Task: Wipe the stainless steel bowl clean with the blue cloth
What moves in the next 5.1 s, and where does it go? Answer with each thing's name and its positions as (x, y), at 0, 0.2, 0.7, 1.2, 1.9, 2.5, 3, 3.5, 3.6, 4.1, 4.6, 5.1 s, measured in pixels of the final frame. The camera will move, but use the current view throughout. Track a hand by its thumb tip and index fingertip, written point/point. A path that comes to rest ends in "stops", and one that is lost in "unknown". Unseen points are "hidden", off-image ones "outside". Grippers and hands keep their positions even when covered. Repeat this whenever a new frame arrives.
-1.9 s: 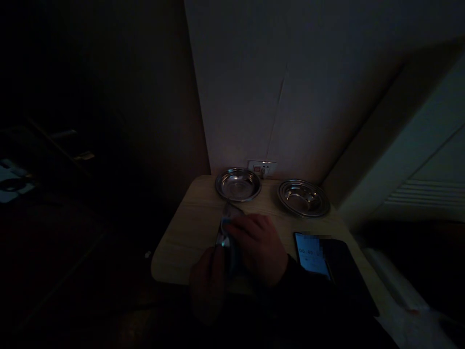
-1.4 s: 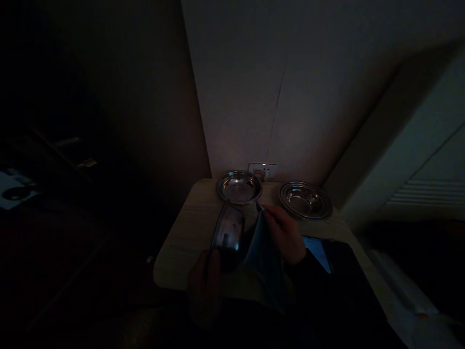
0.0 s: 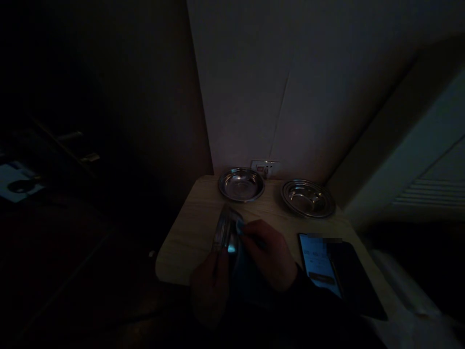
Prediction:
blue cloth: (247, 266) (248, 260) (252, 259) (249, 263) (248, 266) (247, 267) (249, 267) (249, 270) (243, 268) (258, 269) (270, 260) (286, 207)
left hand: (224, 248)/(231, 260) (225, 249)/(231, 264) (228, 251)/(233, 267) (228, 250)/(234, 265) (227, 252)/(233, 267) (224, 251)/(231, 267) (226, 250)/(231, 265) (222, 250)/(227, 269) (221, 251)/(227, 269) (218, 252)/(223, 272) (217, 249)/(224, 259) (220, 248)/(226, 260)
right hand: (245, 235)/(240, 235) (245, 234)/(241, 233) (248, 233)/(243, 231) (245, 236)/(240, 235) (246, 233)/(240, 232) (244, 240)/(238, 239) (244, 242)/(239, 241) (242, 239)/(236, 239) (242, 239)/(235, 238) (256, 217)/(252, 218) (288, 218)/(284, 221) (303, 190)/(297, 192)

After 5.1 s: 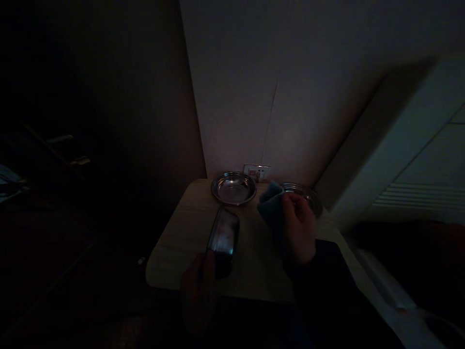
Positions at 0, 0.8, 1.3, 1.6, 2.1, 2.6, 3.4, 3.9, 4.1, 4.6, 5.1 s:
stainless steel bowl: (224, 240) (214, 238) (217, 243) (222, 245) (219, 247) (214, 246) (236, 243) (230, 239) stops
blue cloth: (272, 210) (244, 244) (274, 240) (282, 240) (276, 256) (265, 240) (264, 248) (251, 255) (249, 254) (239, 238) (238, 238)
left hand: (210, 252)/(217, 264) (201, 249)/(208, 252) (205, 250)/(211, 256) (210, 255)/(216, 264) (204, 262)/(210, 256) (189, 270)/(195, 257) (225, 257)/(224, 250) (224, 254)/(226, 248) (223, 258)/(225, 249) (223, 258)/(230, 260) (222, 254)/(229, 259)
right hand: (287, 194)/(283, 196) (249, 241)/(246, 230) (295, 216)/(290, 220) (293, 215)/(294, 221) (274, 213)/(275, 212) (287, 221)/(283, 220) (274, 247)/(273, 230) (259, 259)/(252, 250) (249, 270)/(242, 251) (246, 252)/(236, 238) (242, 251)/(232, 239)

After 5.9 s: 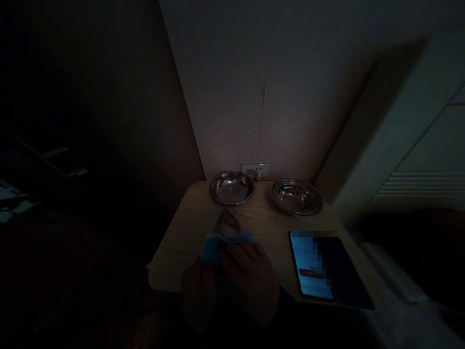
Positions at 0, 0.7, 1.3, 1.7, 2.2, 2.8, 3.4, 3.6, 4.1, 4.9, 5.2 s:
stainless steel bowl: (226, 237) (220, 234) (217, 239) (214, 237) (216, 243) (222, 241) (218, 241) (220, 241) (222, 236) (223, 238) (219, 235)
blue cloth: (221, 248) (219, 249) (220, 251) (223, 241) (225, 236) (247, 238) (248, 245) (242, 242) (226, 242) (229, 228) (225, 248)
left hand: (211, 253)/(222, 257) (208, 254)/(217, 257) (209, 255)/(219, 262) (211, 252)/(222, 262) (208, 254)/(217, 261) (196, 259)/(200, 257) (199, 270)/(197, 255) (191, 256)/(197, 253) (207, 244)/(216, 246) (205, 243)/(215, 245) (203, 245)/(212, 244)
right hand: (226, 246)/(220, 236) (221, 250)/(216, 241) (224, 249)/(218, 241) (226, 246)/(218, 237) (225, 244)/(219, 235) (251, 223)/(243, 223) (253, 236)/(246, 235) (247, 242)/(239, 237) (233, 255)/(224, 243) (229, 252)/(222, 243) (227, 254)/(220, 246)

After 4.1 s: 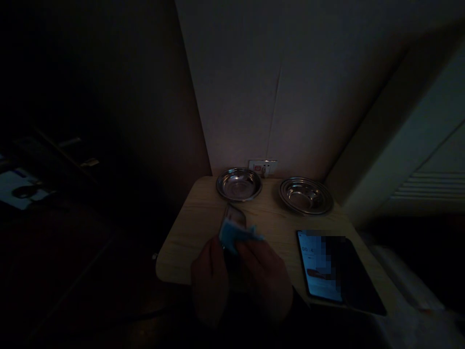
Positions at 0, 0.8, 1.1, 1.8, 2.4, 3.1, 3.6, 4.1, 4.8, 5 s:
stainless steel bowl: (232, 233) (233, 235) (228, 231) (226, 230) (226, 229) (226, 238) (228, 241) (236, 236) (237, 236) (234, 243)
blue cloth: (237, 238) (240, 224) (236, 245) (233, 242) (234, 242) (258, 252) (262, 253) (245, 248) (240, 241) (238, 234)
left hand: (218, 240)/(225, 241) (215, 239)/(224, 241) (213, 241)/(221, 240) (212, 239)/(222, 241) (211, 238)/(221, 241) (211, 247)/(217, 252) (210, 261)/(209, 258) (222, 251)/(225, 254) (222, 254)/(231, 257) (222, 255)/(231, 257)
right hand: (244, 253)/(235, 240) (240, 249)/(232, 239) (238, 251)/(230, 242) (235, 250)/(227, 238) (233, 249)/(224, 238) (267, 236)/(261, 236) (272, 242)/(264, 242) (256, 261)/(246, 243) (241, 246)/(229, 231) (244, 244)/(232, 229)

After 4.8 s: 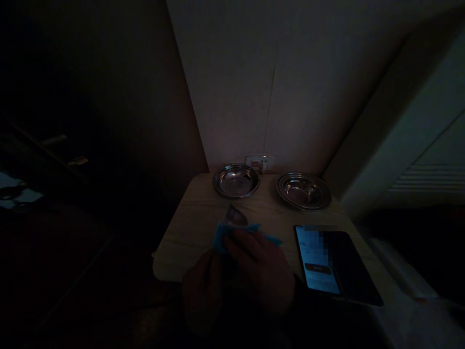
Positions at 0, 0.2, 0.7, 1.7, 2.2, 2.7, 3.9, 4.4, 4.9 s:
stainless steel bowl: (232, 235) (229, 241) (227, 236) (221, 240) (218, 242) (219, 239) (222, 240) (220, 236) (221, 248)
blue cloth: (234, 239) (233, 233) (232, 221) (246, 248) (255, 257) (232, 249) (254, 251) (228, 248) (233, 223)
left hand: (216, 253)/(226, 255) (216, 254)/(226, 255) (214, 254)/(218, 247) unknown
right hand: (235, 245)/(223, 229) (238, 242)/(226, 227) (230, 246)/(221, 231) (242, 215)/(225, 208) (258, 235)/(246, 224) (245, 262)/(231, 241) (259, 223)/(245, 211) (233, 271)/(220, 254) (236, 241)/(221, 227)

